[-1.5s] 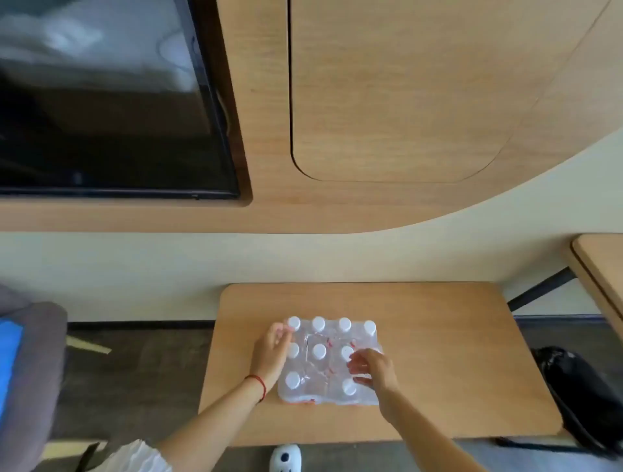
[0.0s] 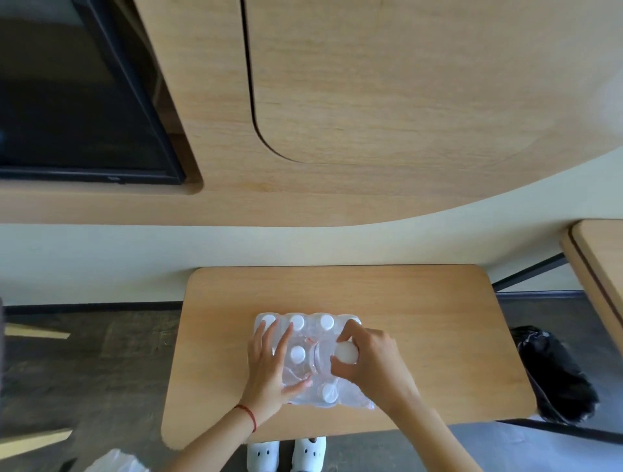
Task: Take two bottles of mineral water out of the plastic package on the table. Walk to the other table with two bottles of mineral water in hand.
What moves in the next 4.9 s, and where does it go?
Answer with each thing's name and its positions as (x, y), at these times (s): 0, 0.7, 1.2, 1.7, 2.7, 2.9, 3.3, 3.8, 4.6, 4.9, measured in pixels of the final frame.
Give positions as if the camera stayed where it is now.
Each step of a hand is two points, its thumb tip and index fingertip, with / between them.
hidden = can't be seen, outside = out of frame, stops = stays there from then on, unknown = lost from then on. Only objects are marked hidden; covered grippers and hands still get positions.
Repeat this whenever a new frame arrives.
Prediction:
clear water bottle with white cap and red label: (341, 362) (246, 355) (250, 346) (251, 336) outside outside outside outside outside outside
clear water bottle with white cap and red label: (298, 361) (297, 362) (298, 366) (330, 341) outside outside outside outside outside outside
left hand: (317, 373)/(297, 324) (271, 368)/(261, 332) (271, 354)/(261, 323) (282, 351)/(273, 312) outside outside outside outside outside outside
right hand: (335, 361)/(342, 346) (304, 368)/(302, 341) (292, 368)/(297, 345) (340, 314)/(334, 309) outside outside outside outside outside outside

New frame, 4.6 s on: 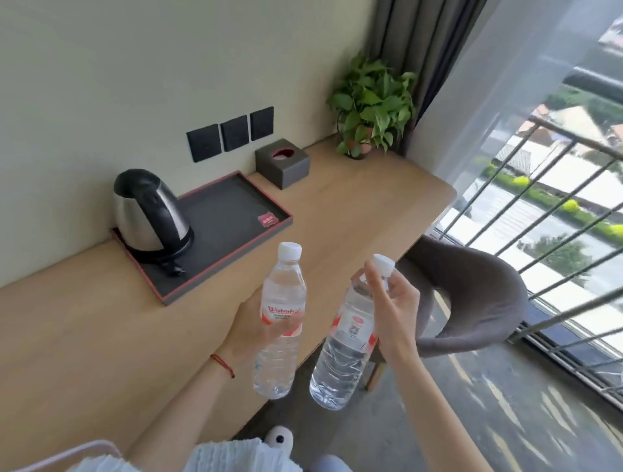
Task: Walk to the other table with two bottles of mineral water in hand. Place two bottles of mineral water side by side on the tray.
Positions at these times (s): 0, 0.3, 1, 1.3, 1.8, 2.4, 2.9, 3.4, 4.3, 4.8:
clear water bottle with white cap and red label: (280, 323) (287, 276) (272, 242) (274, 239) (279, 228) (277, 227) (275, 225) (271, 224) (217, 172) (210, 172)
clear water bottle with white cap and red label: (351, 335) (344, 265) (309, 213) (307, 211) (301, 217) (250, 168) (228, 159) stops
left hand: (303, 318)/(295, 297) (306, 265)/(290, 254) (292, 238)/(265, 238) (294, 243)/(267, 233) (291, 209)/(276, 213) (282, 214)/(273, 217) (281, 216)/(272, 217) (280, 214)/(263, 225) (215, 162)/(209, 153) (196, 154)/(191, 146)
right hand: (367, 263)/(357, 275) (340, 213)/(336, 225) (298, 201)/(298, 199) (298, 203)/(296, 201) (288, 197)/(292, 189) (243, 148)/(243, 141) (222, 136)/(215, 134) stops

